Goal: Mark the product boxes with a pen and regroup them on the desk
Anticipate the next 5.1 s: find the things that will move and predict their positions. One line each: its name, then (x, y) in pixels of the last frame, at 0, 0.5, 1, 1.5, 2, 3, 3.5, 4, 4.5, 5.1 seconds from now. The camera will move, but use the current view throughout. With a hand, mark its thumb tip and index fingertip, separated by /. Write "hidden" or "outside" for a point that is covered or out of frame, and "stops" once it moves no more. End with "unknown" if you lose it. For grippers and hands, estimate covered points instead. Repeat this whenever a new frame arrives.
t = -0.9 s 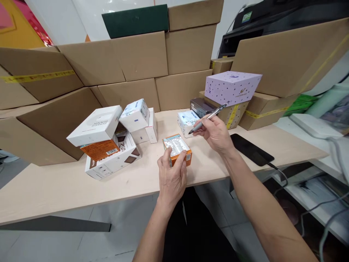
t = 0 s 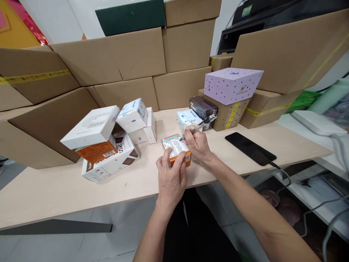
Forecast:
grey pen: (198, 128) (196, 127) (210, 120) (206, 147) stops
black smartphone: (250, 148) (250, 148) (250, 148) (250, 148) (245, 146) (220, 157) (206, 161) (214, 155) (237, 145) (243, 152)
left hand: (181, 165)/(185, 153) (181, 165)/(184, 153) (181, 165)/(184, 152) (181, 164)/(181, 151) (181, 165)/(182, 152) (181, 164)/(182, 152) (181, 164)/(182, 152) (181, 165)/(182, 153) (181, 165)/(182, 152) (171, 172)/(165, 151)
right hand: (185, 129)/(184, 138) (183, 130)/(183, 138) (196, 123)/(194, 132) (201, 151)/(210, 152) (226, 146)/(238, 139) (211, 167)/(218, 153) (199, 168)/(203, 159) (209, 163)/(214, 150) (237, 152)/(240, 137) (176, 163)/(182, 142)

